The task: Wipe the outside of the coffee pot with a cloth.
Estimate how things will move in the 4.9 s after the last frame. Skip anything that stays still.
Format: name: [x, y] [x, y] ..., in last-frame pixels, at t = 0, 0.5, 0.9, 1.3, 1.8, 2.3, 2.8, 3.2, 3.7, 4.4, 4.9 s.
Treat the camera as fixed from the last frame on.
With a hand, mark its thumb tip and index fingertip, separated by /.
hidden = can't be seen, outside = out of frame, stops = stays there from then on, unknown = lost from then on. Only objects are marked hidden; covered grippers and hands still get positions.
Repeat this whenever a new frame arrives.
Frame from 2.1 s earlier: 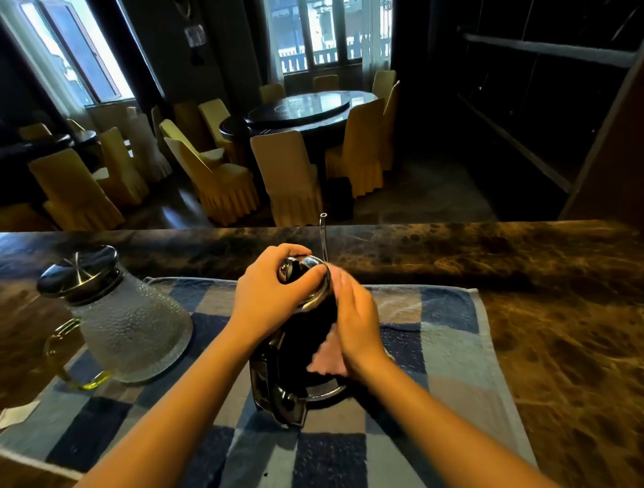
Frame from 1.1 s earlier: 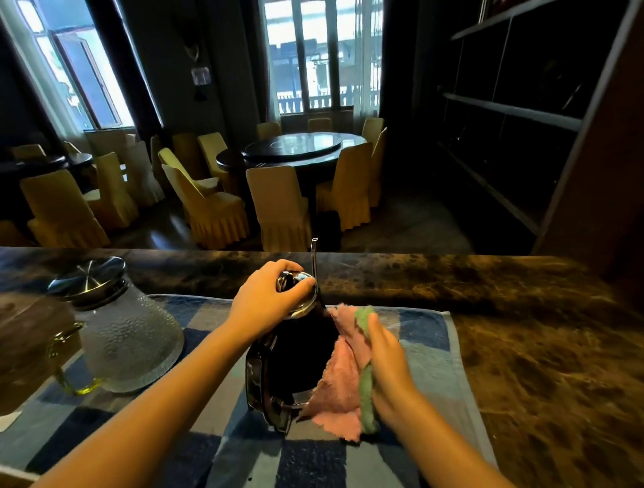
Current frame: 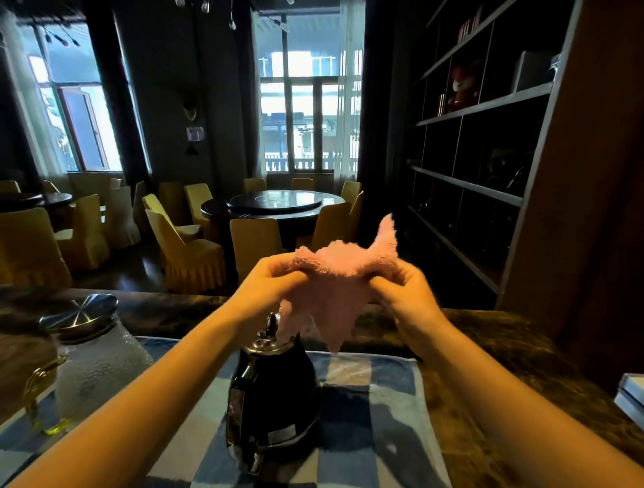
pink and green cleaning cloth: [337, 285] [340, 275] [323, 300] [268, 321] [175, 334] [221, 367] [228, 376] [241, 368] [241, 383] [249, 347] [258, 337]
left hand: [305, 278]/[330, 267] [314, 256]/[326, 237] [294, 273]/[314, 274] [241, 309]/[275, 302] [178, 312]/[188, 308] [218, 337]/[249, 337] [223, 348]/[230, 342] [235, 355]/[252, 342] [231, 358]/[245, 339] [236, 318]/[263, 307] [258, 305]/[291, 321]
right hand: [365, 285]/[355, 267] [361, 248]/[340, 225] [357, 253]/[341, 255] [276, 281]/[264, 302] [234, 323]/[246, 313] [255, 313]/[255, 313] [256, 313]/[254, 315] [259, 313]/[255, 314] [250, 312]/[255, 313] [270, 312]/[265, 310] [249, 315]/[270, 308]

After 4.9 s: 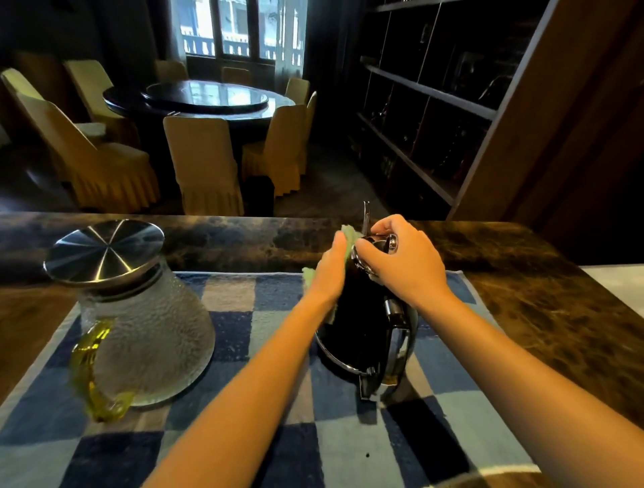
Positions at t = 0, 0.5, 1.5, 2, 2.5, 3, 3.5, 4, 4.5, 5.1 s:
pink and green cleaning cloth: [337, 264] [356, 235] [321, 315] [315, 313] [320, 303] [343, 277] [321, 282] [322, 306] [318, 292] [338, 285]
left hand: [347, 226]/[365, 243] [351, 223]/[375, 240] [369, 277]/[351, 240] [349, 267]/[350, 241] [369, 258]/[351, 228] [341, 240]/[370, 240] [350, 237]/[377, 243] [361, 266]/[346, 249] [356, 236]/[356, 245] [350, 251]/[369, 251]
right hand: [355, 239]/[370, 229] [355, 234]/[392, 204] [351, 235]/[365, 237] [351, 236]/[365, 234] [355, 234]/[365, 237] [367, 231]/[366, 230] [376, 234]/[372, 236] [378, 235]/[381, 216] [379, 235]/[382, 219] [378, 236]/[376, 229]

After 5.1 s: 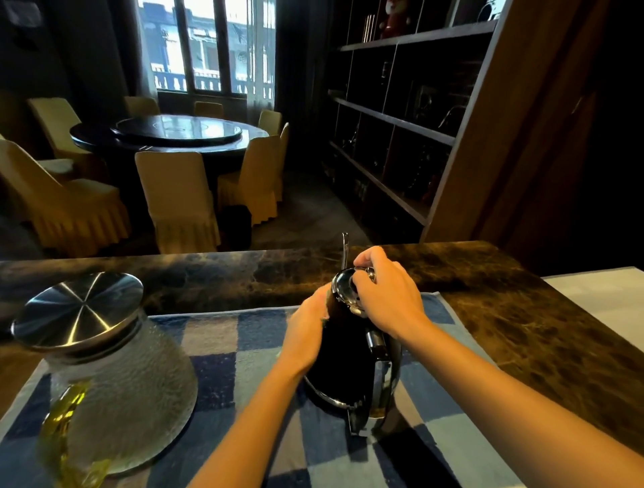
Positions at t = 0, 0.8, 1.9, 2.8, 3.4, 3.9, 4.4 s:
pink and green cleaning cloth: [322, 320] [293, 358] [333, 332] [302, 355] [330, 297] [319, 310] [323, 290]
left hand: [331, 285]/[350, 284] [334, 330]/[335, 312] [329, 287]/[336, 262] [347, 322]/[337, 280] [342, 284]/[353, 273] [325, 303]/[327, 317] [322, 269]/[341, 266]
right hand: [357, 269]/[354, 262] [360, 266]/[346, 266] [361, 266]/[348, 268] [360, 266]/[347, 267] [360, 270]/[360, 250] [359, 270]/[357, 249] [358, 272]/[354, 254]

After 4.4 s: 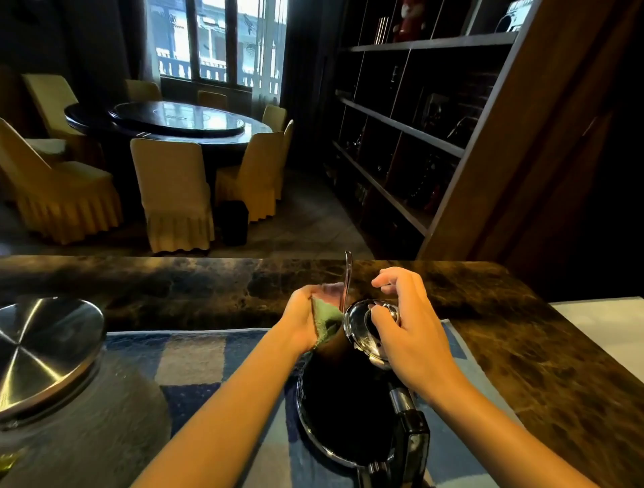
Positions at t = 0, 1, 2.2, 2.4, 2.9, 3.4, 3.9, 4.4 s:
pink and green cleaning cloth: [326, 314] [340, 308] [318, 330] [314, 383] [360, 336] [477, 288] [414, 319] [398, 322]
left hand: [326, 290]/[347, 288] [361, 287]/[357, 292] [331, 325]/[328, 302] [330, 400]/[320, 360] [370, 317]/[359, 264] [417, 299]/[387, 274] [424, 318]/[398, 291] [411, 362]/[356, 295]
right hand: [374, 308]/[369, 284] [373, 307]/[366, 299] [372, 301]/[367, 299] [370, 299]/[366, 302] [376, 305]/[360, 297] [495, 245]/[454, 239] [420, 332]/[410, 311] [399, 323]/[387, 295]

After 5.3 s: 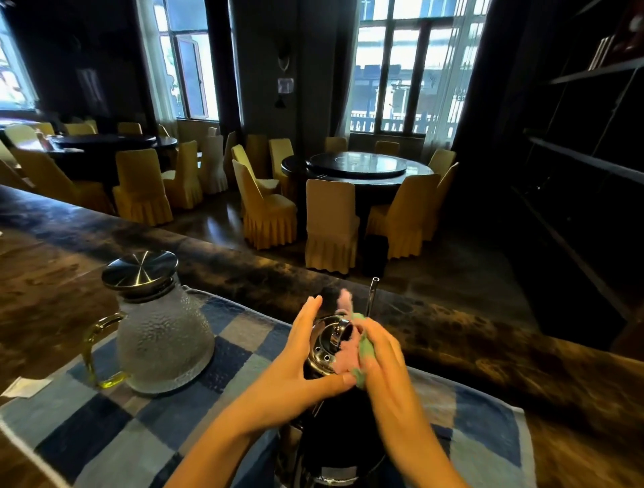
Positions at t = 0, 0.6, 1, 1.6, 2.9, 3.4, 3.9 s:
pink and green cleaning cloth: [352, 344] [346, 342] [356, 333] [320, 361] [343, 359] [321, 404] [322, 464]
left hand: [358, 379]/[322, 291] [350, 373]/[319, 291] [353, 381]/[323, 288] [320, 339]/[330, 331] [344, 352]/[343, 311] [326, 393]/[330, 425] [347, 464]/[304, 389]
right hand: [361, 348]/[344, 314] [350, 360]/[338, 313] [353, 310]/[326, 313] [362, 279]/[333, 292] [356, 282]/[327, 310] [353, 282]/[325, 318] [352, 283]/[324, 320]

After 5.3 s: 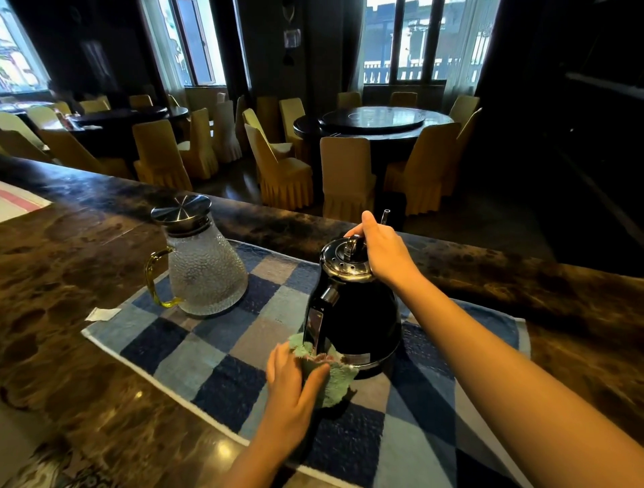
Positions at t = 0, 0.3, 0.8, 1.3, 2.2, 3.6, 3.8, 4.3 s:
pink and green cleaning cloth: [324, 372] [333, 332] [319, 381] [310, 352] [324, 332] [336, 327] [327, 322] [338, 321]
left hand: [323, 369]/[320, 355] [340, 314]/[323, 320] [339, 368]/[317, 396] [334, 344]/[325, 356] [337, 307]/[334, 329] [343, 277]/[325, 296] [339, 280]/[354, 288] [337, 276]/[319, 308]

